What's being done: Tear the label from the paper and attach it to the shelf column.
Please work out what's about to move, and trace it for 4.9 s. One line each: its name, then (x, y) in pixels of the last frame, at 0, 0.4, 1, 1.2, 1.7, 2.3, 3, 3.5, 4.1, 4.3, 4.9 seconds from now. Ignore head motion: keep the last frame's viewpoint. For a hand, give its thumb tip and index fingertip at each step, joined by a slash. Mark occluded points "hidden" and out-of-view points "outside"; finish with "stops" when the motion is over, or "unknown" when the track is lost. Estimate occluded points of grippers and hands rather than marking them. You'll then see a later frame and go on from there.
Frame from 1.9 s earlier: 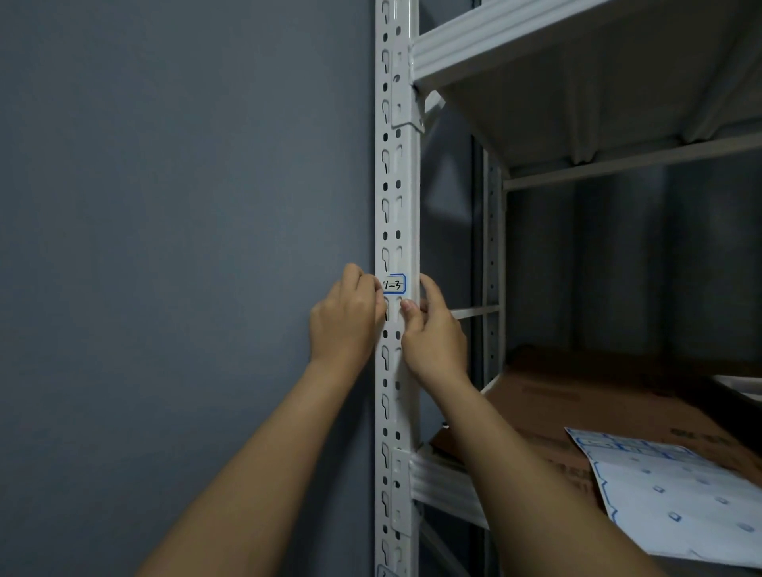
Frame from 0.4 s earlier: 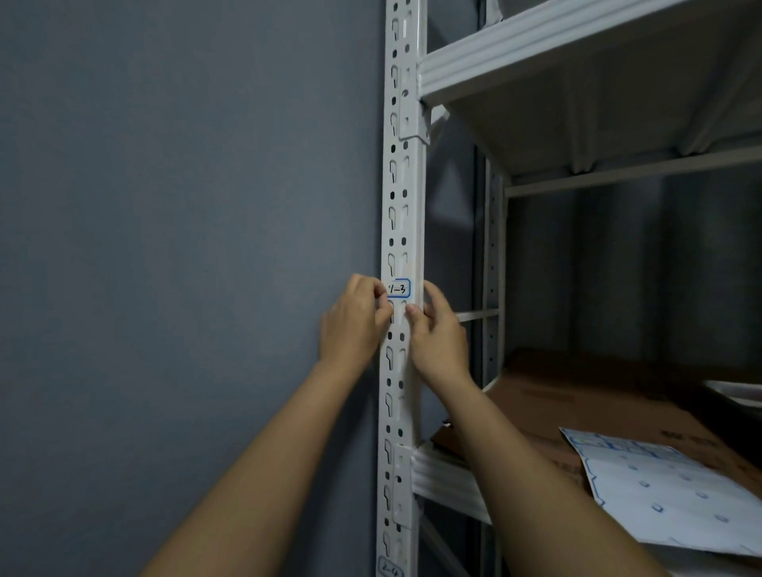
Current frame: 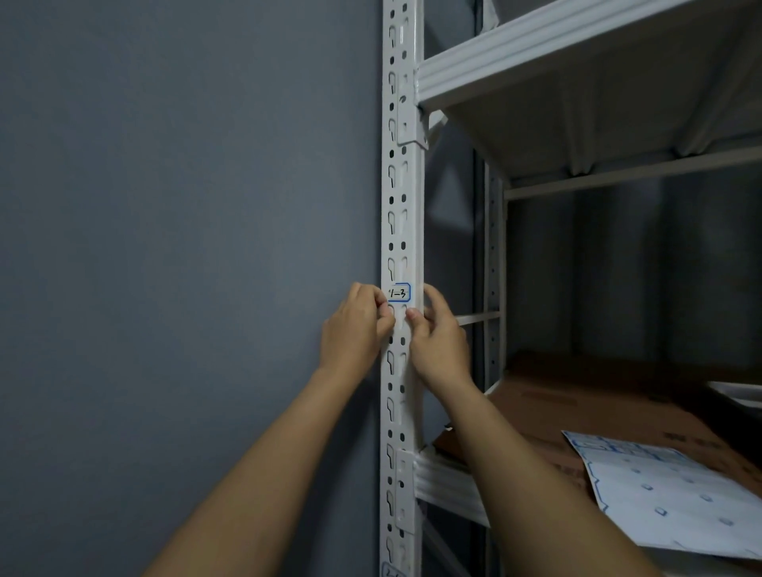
small torn label scrap: hidden (381, 304) (390, 332) (390, 360) (419, 365) (440, 337) (461, 342) (544, 347) outside hidden hidden
left hand: (385, 301)/(378, 302) (376, 303)/(379, 309) (387, 331)/(389, 333) (393, 356)/(389, 362) (398, 345)/(400, 350) (431, 332)/(441, 330) (460, 332)/(466, 340) (536, 342)/(544, 343) outside outside outside
right hand: (409, 309)/(416, 285) (423, 315)/(422, 288) (402, 333)/(389, 324) (397, 366)/(386, 357) (425, 355)/(417, 358) (448, 343)/(440, 333) (466, 347)/(460, 342) (542, 352)/(548, 346) outside outside outside

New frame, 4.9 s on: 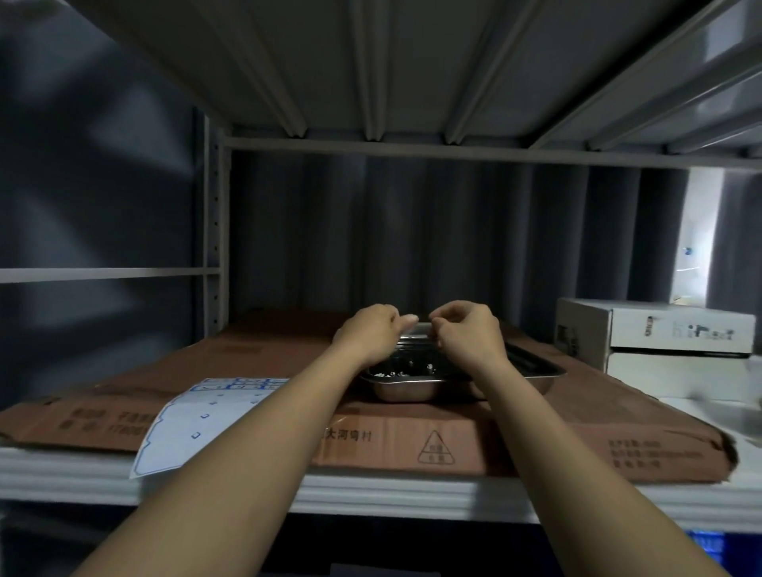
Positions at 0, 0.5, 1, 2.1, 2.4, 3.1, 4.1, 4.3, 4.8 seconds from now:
left hand: (417, 312)/(395, 337) (415, 329)/(407, 339) (287, 293)/(285, 310) outside outside outside outside outside outside
right hand: (434, 317)/(427, 319) (436, 312)/(427, 310) (298, 284)/(295, 306) outside outside outside outside outside outside

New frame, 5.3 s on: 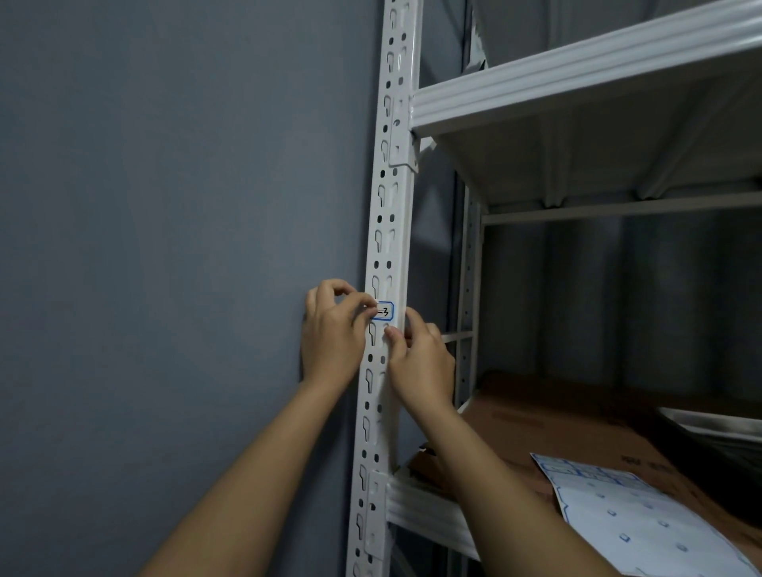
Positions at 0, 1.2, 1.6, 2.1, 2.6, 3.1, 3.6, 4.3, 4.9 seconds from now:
small torn label scrap: hidden hidden hidden hidden hidden hidden (371, 311) (363, 323) (394, 327)
left hand: (370, 307)/(371, 305) (368, 309)/(368, 306) (367, 305)/(361, 316) (364, 321)/(357, 322) (369, 314)/(365, 313) (363, 334)/(357, 339) (363, 311)/(372, 312) (355, 319)/(363, 322) (380, 315)/(390, 322)
right hand: (391, 323)/(400, 307) (390, 324)/(398, 308) (391, 323)/(400, 309) (390, 326)/(400, 310) (391, 325)/(401, 308) (390, 325)/(397, 311) (388, 325)/(392, 312) (366, 323)/(365, 326) (404, 330)/(397, 329)

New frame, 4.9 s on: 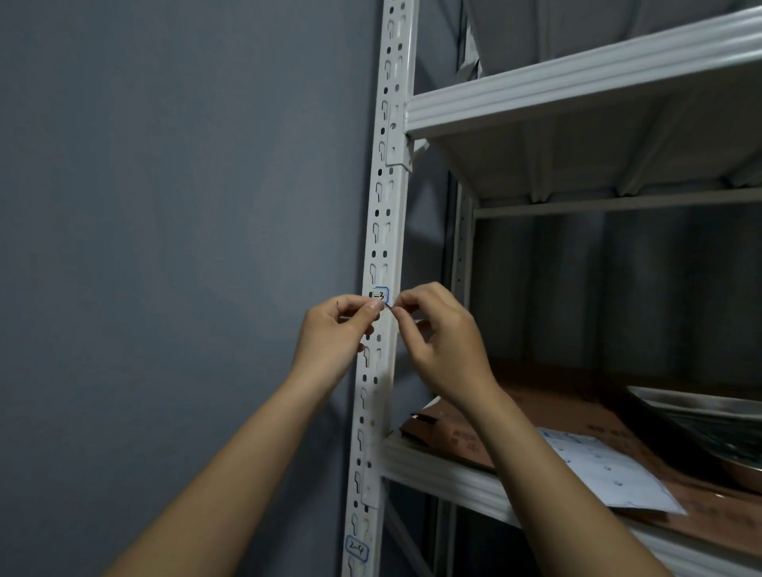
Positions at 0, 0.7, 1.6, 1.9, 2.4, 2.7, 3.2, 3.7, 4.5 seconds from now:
small torn label scrap: (388, 306) (431, 327) (628, 370) hidden hidden hidden hidden hidden hidden
left hand: (377, 295)/(385, 302) (427, 316)/(435, 321) (621, 365)/(634, 388) (708, 361)/(712, 366) (712, 390)/(730, 406) (680, 386)/(667, 380) (399, 329)/(416, 334) (351, 313)/(356, 307) (370, 298)/(371, 301)
right hand: (396, 308)/(391, 308) (435, 330)/(437, 327) (643, 373)/(632, 366) (735, 368)/(728, 368) outside/(744, 414) (687, 387)/(675, 385) (440, 347)/(432, 348) (384, 307)/(387, 284) (381, 306)/(391, 281)

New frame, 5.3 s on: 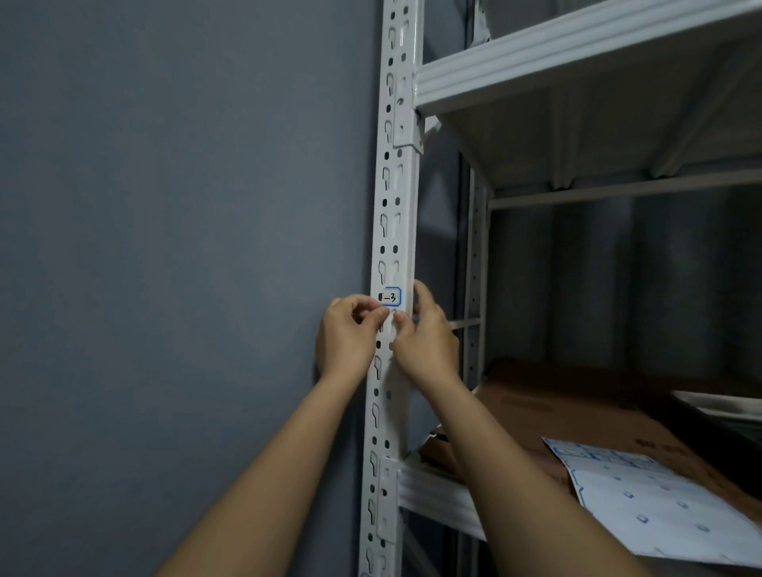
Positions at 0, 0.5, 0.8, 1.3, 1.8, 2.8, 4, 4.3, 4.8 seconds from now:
left hand: (384, 304)/(383, 308) (383, 309)/(381, 308) (383, 310)/(382, 311) (382, 310)/(380, 308) (383, 310)/(378, 311) (379, 303)/(381, 305) (378, 303)/(371, 305) (366, 306)/(366, 296) (384, 314)/(384, 299)
right hand: (397, 310)/(410, 278) (394, 310)/(408, 280) (399, 310)/(413, 277) (393, 311)/(407, 279) (398, 311)/(411, 279) (399, 310)/(413, 279) (396, 310)/(413, 276) (397, 309)/(412, 276) (395, 309)/(387, 279)

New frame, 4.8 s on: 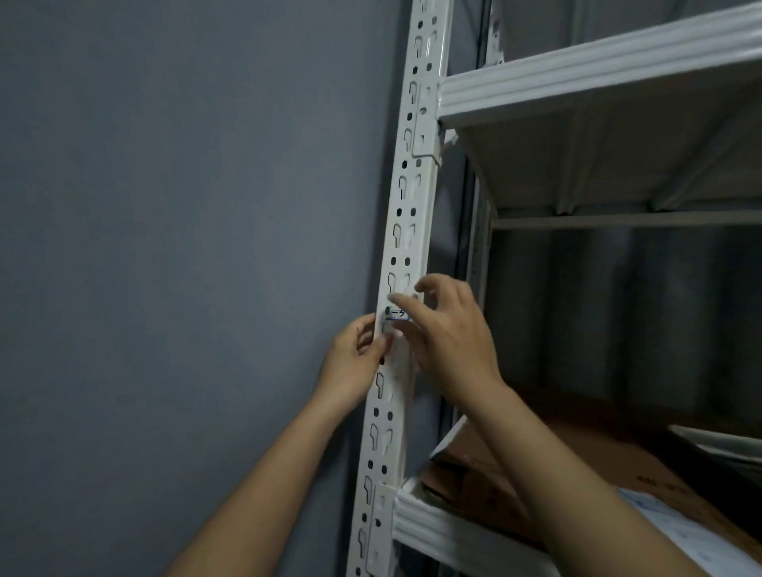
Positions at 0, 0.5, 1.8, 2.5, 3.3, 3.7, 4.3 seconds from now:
small torn label scrap: hidden hidden hidden (453, 335) (490, 417) (546, 445) (580, 452)
left hand: (390, 329)/(391, 312) (386, 329)/(390, 318) (413, 349)/(377, 314) (430, 325)/(445, 339) (485, 400)/(490, 413) (536, 430)/(556, 446) (569, 435)/(592, 447)
right hand: (402, 324)/(397, 293) (396, 315)/(387, 310) (421, 319)/(414, 316) (453, 341)/(451, 331) (498, 425)/(492, 414) (552, 452)/(550, 449) (585, 454)/(576, 428)

